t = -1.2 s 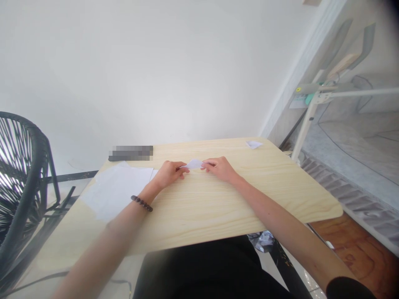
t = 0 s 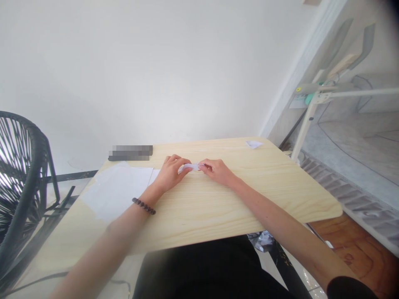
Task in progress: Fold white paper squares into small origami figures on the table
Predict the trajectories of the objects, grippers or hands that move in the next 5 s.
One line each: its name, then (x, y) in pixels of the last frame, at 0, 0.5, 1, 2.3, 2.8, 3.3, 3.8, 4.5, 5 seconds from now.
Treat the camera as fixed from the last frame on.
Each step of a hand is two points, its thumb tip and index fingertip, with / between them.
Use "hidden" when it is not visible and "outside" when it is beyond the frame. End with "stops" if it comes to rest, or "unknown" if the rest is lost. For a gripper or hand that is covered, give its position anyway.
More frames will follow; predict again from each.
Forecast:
folded white origami paper: (191, 167) (192, 163) (192, 165) (194, 162) (193, 163) (190, 168) (186, 178) (185, 179) (183, 181)
left hand: (191, 169)/(191, 165) (189, 167)/(188, 162) (191, 169)/(191, 166) (186, 167)/(187, 166) (187, 166)/(189, 160) (191, 169)/(192, 169) (192, 169)/(193, 172) stops
right hand: (202, 167)/(199, 169) (204, 164)/(200, 160) (202, 166)/(197, 161) (204, 164)/(201, 164) (203, 165)/(200, 164) (201, 169)/(200, 164) (200, 169)/(195, 170) stops

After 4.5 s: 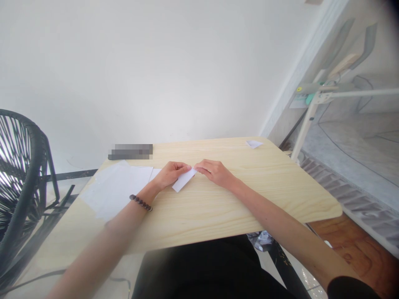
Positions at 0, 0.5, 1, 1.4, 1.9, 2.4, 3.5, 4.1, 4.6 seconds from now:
folded white origami paper: (185, 179) (183, 180) (184, 183) (184, 184) (184, 185) (184, 186) (186, 182) (195, 163) (195, 162)
left hand: (191, 168)/(192, 174) (192, 168)/(192, 173) (194, 172)/(194, 175) (194, 173)/(194, 177) (194, 174)/(194, 178) (194, 174)/(195, 178) (194, 173)/(195, 172) (191, 169)/(190, 164) (188, 166)/(184, 162)
right hand: (200, 170)/(194, 170) (199, 171)/(195, 171) (199, 173)/(199, 177) (199, 175)/(196, 177) (199, 176)/(197, 179) (199, 176)/(199, 181) (200, 173)/(201, 177) (202, 166)/(201, 167) (204, 164)/(202, 169)

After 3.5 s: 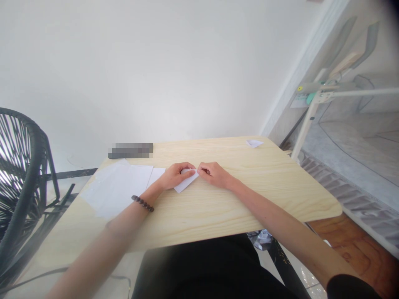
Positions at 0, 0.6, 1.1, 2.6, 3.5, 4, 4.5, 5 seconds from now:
folded white origami paper: (186, 181) (196, 162) (195, 161) (195, 170) (195, 165) stops
left hand: (195, 172)/(195, 172) (191, 168)/(191, 163) (189, 165)/(184, 161) (191, 168)/(195, 169) (191, 169)/(194, 167) (191, 169)/(195, 167) (193, 171)/(194, 172) (192, 172)/(193, 170)
right hand: (200, 172)/(202, 176) (203, 165)/(201, 167) (204, 164)/(202, 168) (201, 169)/(196, 170) (201, 167)/(196, 167) (199, 169)/(195, 168) (198, 171)/(193, 169) (199, 169)/(196, 167)

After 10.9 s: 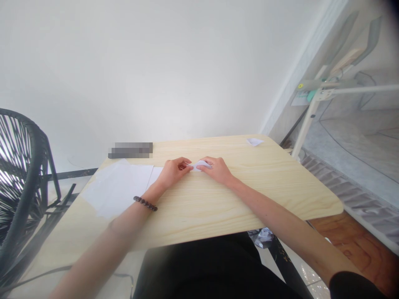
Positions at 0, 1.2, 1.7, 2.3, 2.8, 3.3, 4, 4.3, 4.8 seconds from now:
left hand: (192, 168)/(191, 166) (189, 165)/(188, 167) (185, 158)/(186, 165) (186, 160)/(189, 165) (190, 165)/(191, 168) stops
right hand: (200, 167)/(198, 165) (204, 161)/(201, 164) stops

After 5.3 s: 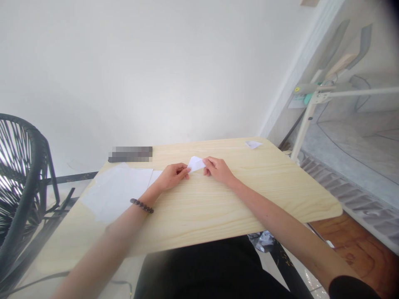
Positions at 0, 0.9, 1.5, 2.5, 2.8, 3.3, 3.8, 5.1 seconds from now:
folded white origami paper: (196, 164) (196, 165) (195, 162) (195, 168) (193, 172) (191, 175) (193, 171) (201, 173)
left hand: (190, 170)/(190, 175) (191, 172)/(190, 180) (189, 168)/(189, 176) (190, 168)/(191, 173) (191, 171)/(190, 175) (193, 174)/(188, 178) (190, 166)/(191, 169) (192, 169)/(196, 168)
right hand: (205, 161)/(204, 169) (205, 161)/(204, 169) (206, 161)/(204, 169) (204, 163)/(204, 171) (203, 166)/(203, 173) (200, 169)/(200, 175) (203, 165)/(201, 170) (201, 174)/(204, 176)

